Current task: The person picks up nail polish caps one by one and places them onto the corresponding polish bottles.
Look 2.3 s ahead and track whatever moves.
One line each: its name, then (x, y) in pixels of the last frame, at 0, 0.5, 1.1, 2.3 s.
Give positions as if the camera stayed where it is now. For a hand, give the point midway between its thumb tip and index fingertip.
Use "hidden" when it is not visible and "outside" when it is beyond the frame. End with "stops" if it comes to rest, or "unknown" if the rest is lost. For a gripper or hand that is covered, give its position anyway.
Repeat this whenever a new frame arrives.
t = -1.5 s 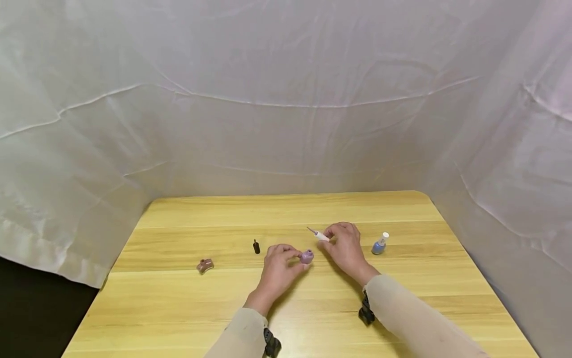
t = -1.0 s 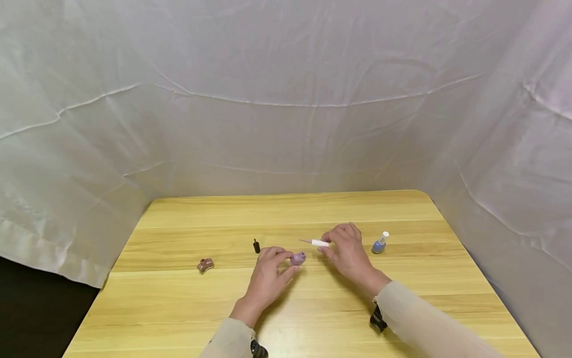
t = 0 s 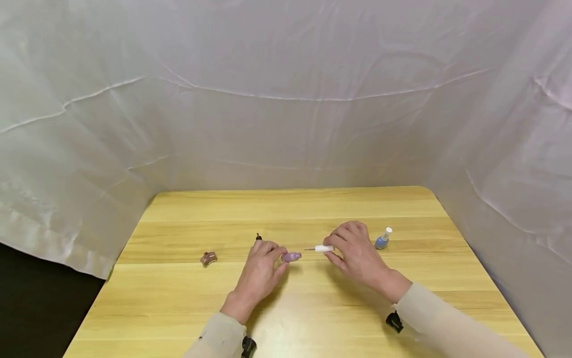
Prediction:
white nail polish brush cap: (323, 249) (319, 252) (314, 255) (313, 259)
right hand: (326, 250) (322, 254) (317, 257) (315, 260)

